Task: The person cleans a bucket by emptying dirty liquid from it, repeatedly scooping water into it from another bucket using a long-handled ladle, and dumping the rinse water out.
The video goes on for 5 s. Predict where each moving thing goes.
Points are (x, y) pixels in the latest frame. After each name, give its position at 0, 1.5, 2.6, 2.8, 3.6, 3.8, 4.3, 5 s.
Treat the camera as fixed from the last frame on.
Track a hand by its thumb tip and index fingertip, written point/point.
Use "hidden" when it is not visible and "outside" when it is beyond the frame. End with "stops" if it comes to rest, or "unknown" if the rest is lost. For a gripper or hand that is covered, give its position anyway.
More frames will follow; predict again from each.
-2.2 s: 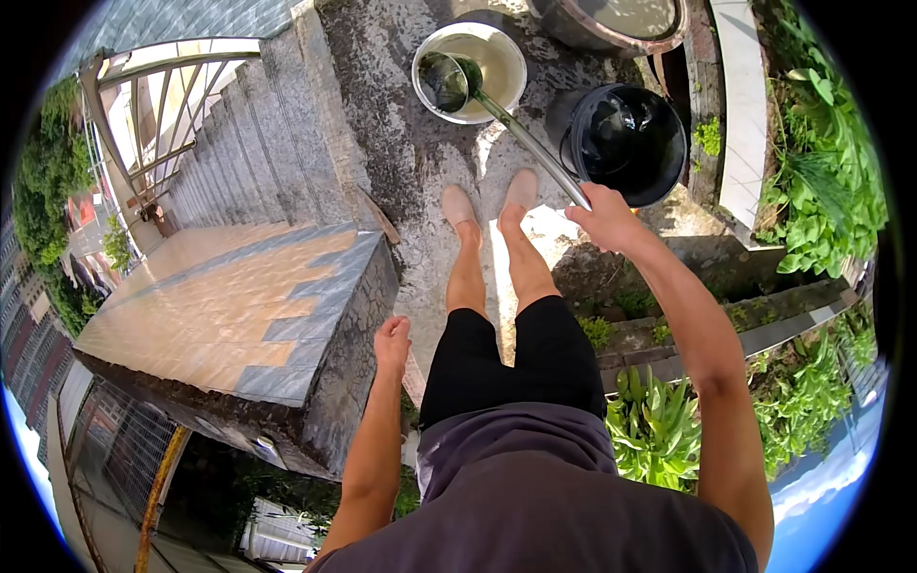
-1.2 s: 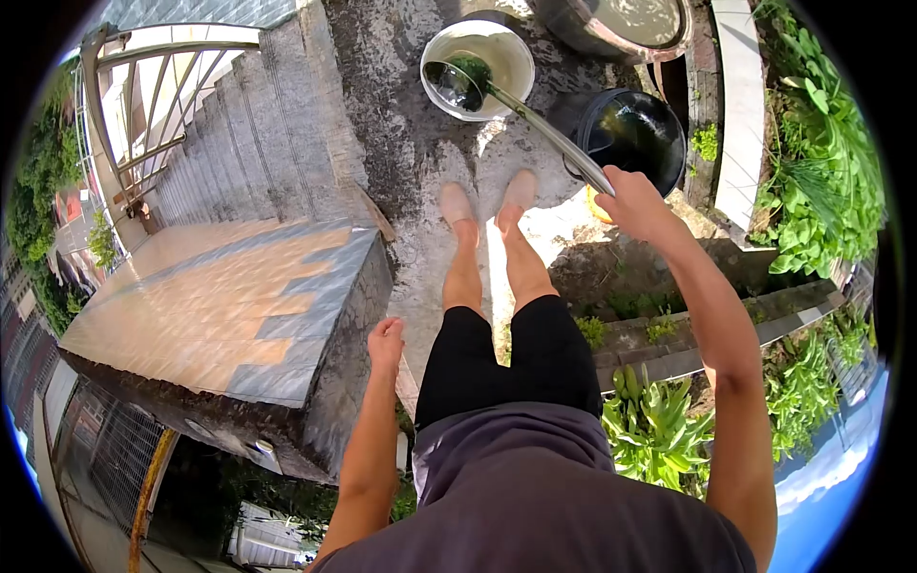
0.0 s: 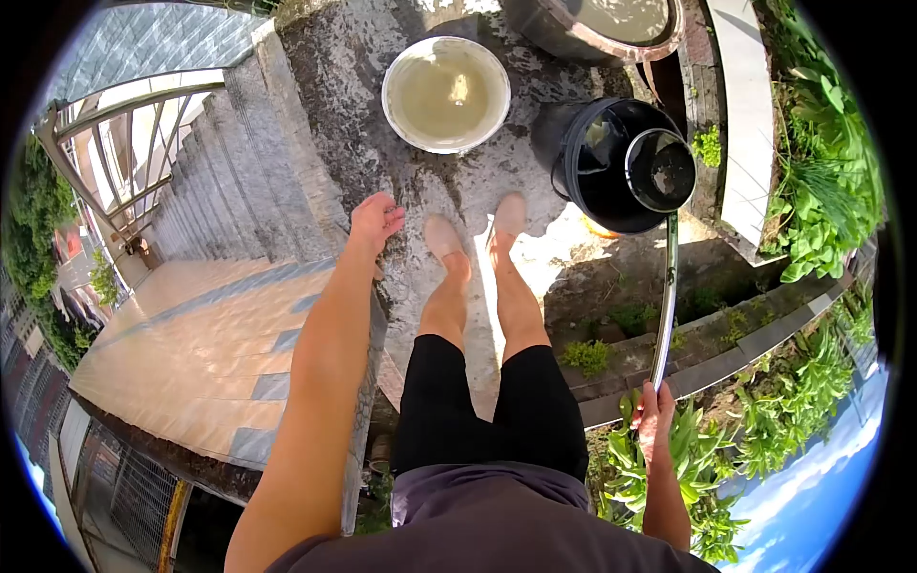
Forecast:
white plastic bucket with blue label: (446, 95) outside outside outside outside outside outside outside
left hand: (387, 197)/(389, 196) outside outside outside outside outside outside outside
right hand: (649, 383)/(644, 391) (636, 359)/(632, 364) (644, 356)/(637, 358) (639, 354)/(632, 354) (639, 352)/(633, 353) (638, 352)/(632, 353) (637, 351)/(629, 350) (637, 338)/(631, 337)

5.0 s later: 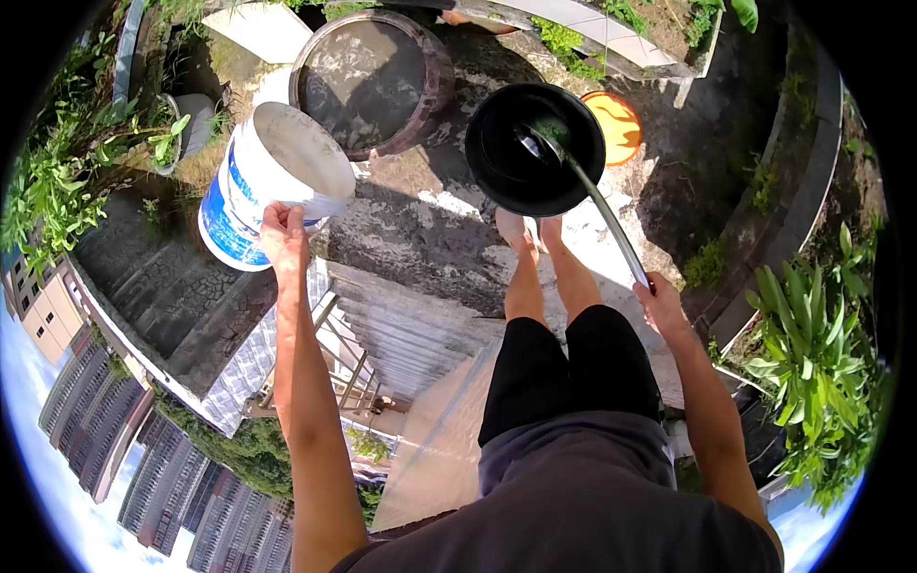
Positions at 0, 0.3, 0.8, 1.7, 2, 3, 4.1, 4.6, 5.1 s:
white plastic bucket with blue label: (274, 185) (264, 177) (339, 214) (444, 239) (465, 229) (510, 212) (480, 256) (478, 216) (476, 241)
long-handled metal ladle: (589, 188) (583, 182) (547, 174) (604, 259) (608, 267) (659, 226) (637, 266) (643, 284) (646, 234)
left hand: (298, 206)/(294, 210) (298, 208)/(295, 212) (329, 263)/(325, 257) (448, 284)/(442, 287) (491, 261)/(477, 262) (566, 218)/(550, 216) (466, 258)/(461, 262) (498, 155)/(495, 159) (442, 230)/(438, 232)
right hand: (637, 286)/(639, 284) (630, 282)/(634, 277) (580, 233)/(590, 233) (652, 395)/(654, 379) (651, 395)/(657, 374) (671, 326)/(681, 304) (654, 372)/(648, 363) (658, 395)/(669, 365) (658, 332)/(663, 319)

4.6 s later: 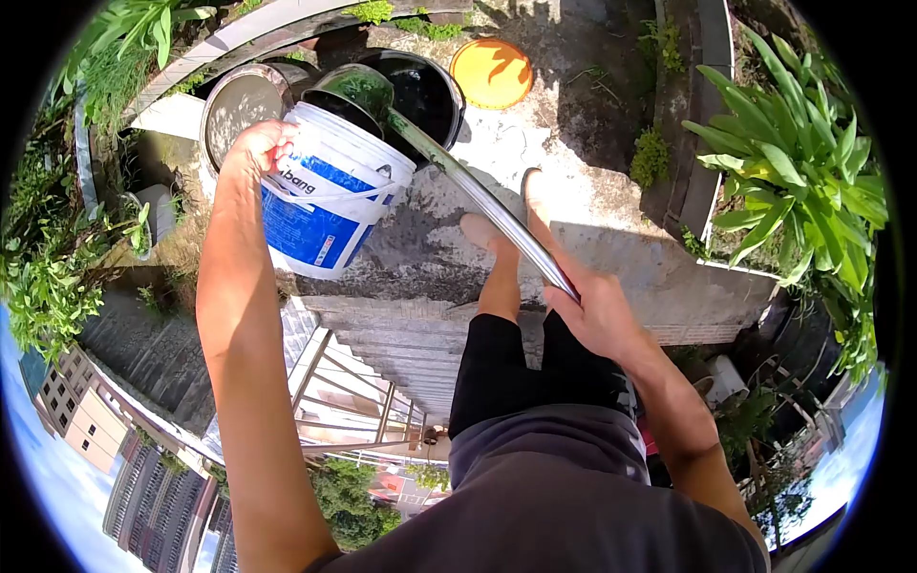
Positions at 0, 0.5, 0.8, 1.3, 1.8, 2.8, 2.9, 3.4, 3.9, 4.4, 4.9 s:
white plastic bucket with blue label: (331, 189) (334, 211) (324, 205) (322, 206) (332, 189) (336, 168) (336, 176) (377, 242) (429, 218) (479, 219) (474, 216)
long-handled metal ladle: (436, 155) (458, 116) (421, 107) (433, 142) (451, 143) (459, 112) (450, 107) (417, 117) (421, 149) (441, 152) (457, 144)
left hand: (301, 128)/(297, 132) (277, 207)/(276, 210) (296, 254)/(296, 255) (299, 255)/(299, 257) (335, 175)/(326, 188) (360, 137)/(355, 143) (357, 151)/(350, 159) (367, 311)/(369, 309) (461, 256)/(451, 250) (452, 264)/(453, 262) (454, 248)/(459, 245)
right hand: (556, 291)/(550, 243) (544, 219)/(546, 202) (486, 160)/(489, 145) (506, 202)/(512, 210) (583, 284)/(576, 247) (567, 203)/(561, 170) (560, 195)/(554, 163) (479, 154)/(484, 144) (464, 166)/(474, 164) (511, 205)/(513, 185) (540, 222)/(537, 200)

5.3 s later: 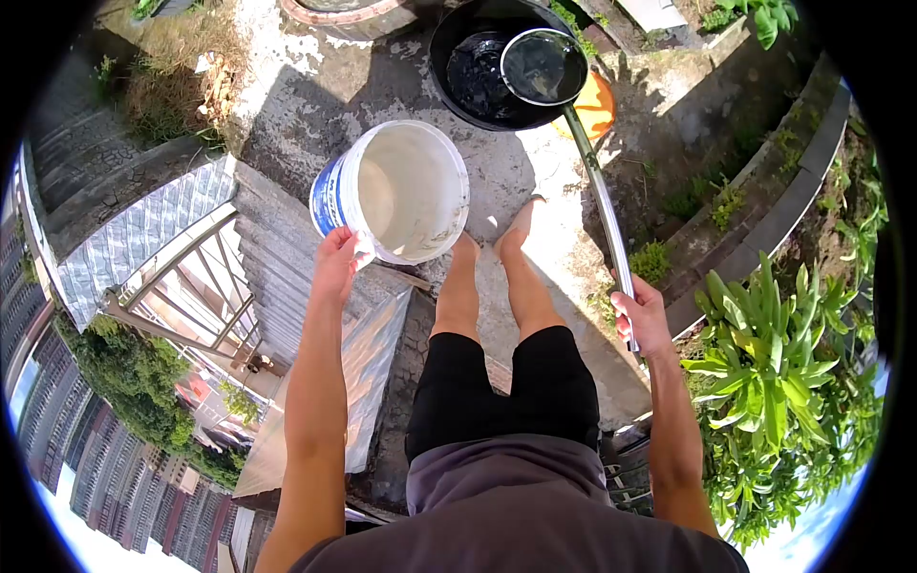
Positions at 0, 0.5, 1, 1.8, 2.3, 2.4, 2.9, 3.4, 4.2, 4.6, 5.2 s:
white plastic bucket with blue label: (390, 192) (389, 67) (435, 27) (443, 33) (447, 42) (451, 40) (447, 36) (418, 106) (439, 95) (434, 90) (459, 11)
long-handled metal ladle: (580, 139) (607, 149) (628, 137) (626, 133) (619, 115) (609, 109) (582, 98) (566, 121) (623, 132) (651, 153) (627, 126)
left hand: (362, 231)/(362, 230) (371, 105)/(363, 115) (491, 64)/(464, 68) (493, 69)/(463, 72) (515, 108)/(482, 101) (526, 113)/(494, 104) (455, 95)/(435, 94) (363, 73)/(354, 81) outside/(449, 4) (396, 1)/(388, 9) (470, 41)/(440, 48)
right hand: (615, 294)/(614, 277) (626, 303)/(623, 288) (653, 312)/(655, 286) (639, 308)/(651, 281) (630, 262)/(648, 234) (619, 245)/(636, 221) (592, 191)/(602, 175) (575, 201)/(577, 217) (633, 336)/(647, 299) (645, 328)/(655, 294) (629, 253)/(641, 236)

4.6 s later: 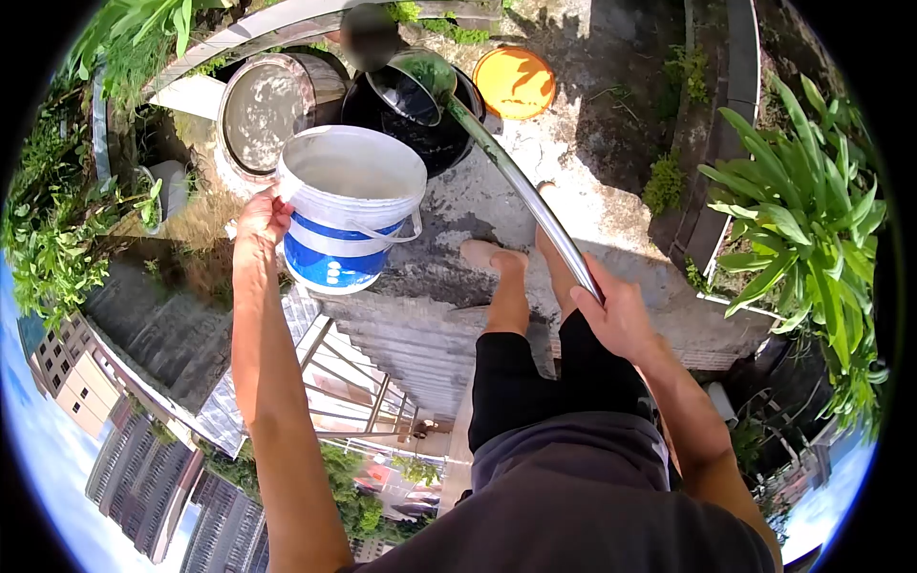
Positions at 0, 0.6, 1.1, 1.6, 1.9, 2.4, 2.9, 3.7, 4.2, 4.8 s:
white plastic bucket with blue label: (350, 205) (296, 178) (302, 170) (296, 164) (292, 202) (388, 252) (446, 221) (446, 229) (372, 282) (374, 214)
long-handled metal ladle: (484, 143) (475, 124) (473, 126) (483, 131) (474, 128) (451, 133) (438, 140) (417, 161) (436, 164) (460, 150)
left hand: (280, 176)/(282, 182) (314, 192)/(310, 204) (371, 198)/(356, 201) (339, 195)/(329, 204) (276, 259)/(278, 257) (364, 274)/(370, 271) (482, 253)/(479, 249) (435, 259)/(430, 256) (347, 294)/(344, 297) (325, 137)/(322, 143)
right hand: (583, 294)/(581, 255) (557, 224)/(561, 200) (553, 218)/(558, 200) (560, 218)/(565, 199) (554, 214)/(557, 194) (535, 205)/(541, 182) (513, 189)/(520, 168) (463, 183)/(472, 178) (546, 251)/(544, 243) (572, 281)/(567, 255)

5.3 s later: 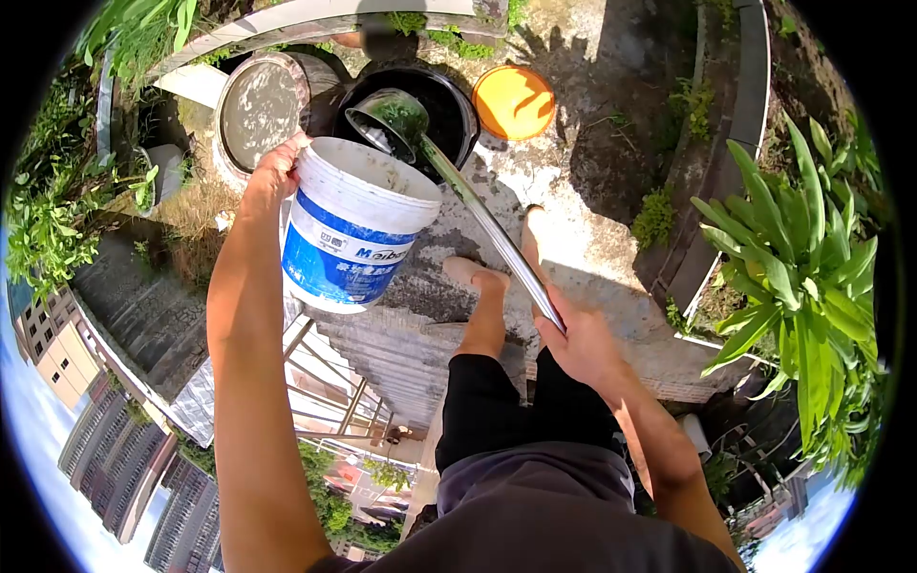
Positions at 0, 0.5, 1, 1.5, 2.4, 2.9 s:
white plastic bucket with blue label: (357, 222) (341, 215) (303, 169) (296, 175) (321, 271) (365, 278)
long-handled metal ladle: (451, 175) (467, 159) (477, 167) (469, 170) (418, 161) (407, 177)
left hand: (312, 136)/(311, 139) (310, 134)/(308, 141) (364, 138)/(324, 131) (378, 170)/(348, 159) (297, 296)/(292, 299) (352, 316)/(350, 318)
right hand: (543, 321)/(546, 283) (548, 302)/(555, 264) (552, 294)/(558, 260) (555, 289)/(559, 259) (485, 234)/(494, 223) (454, 176)/(462, 186)

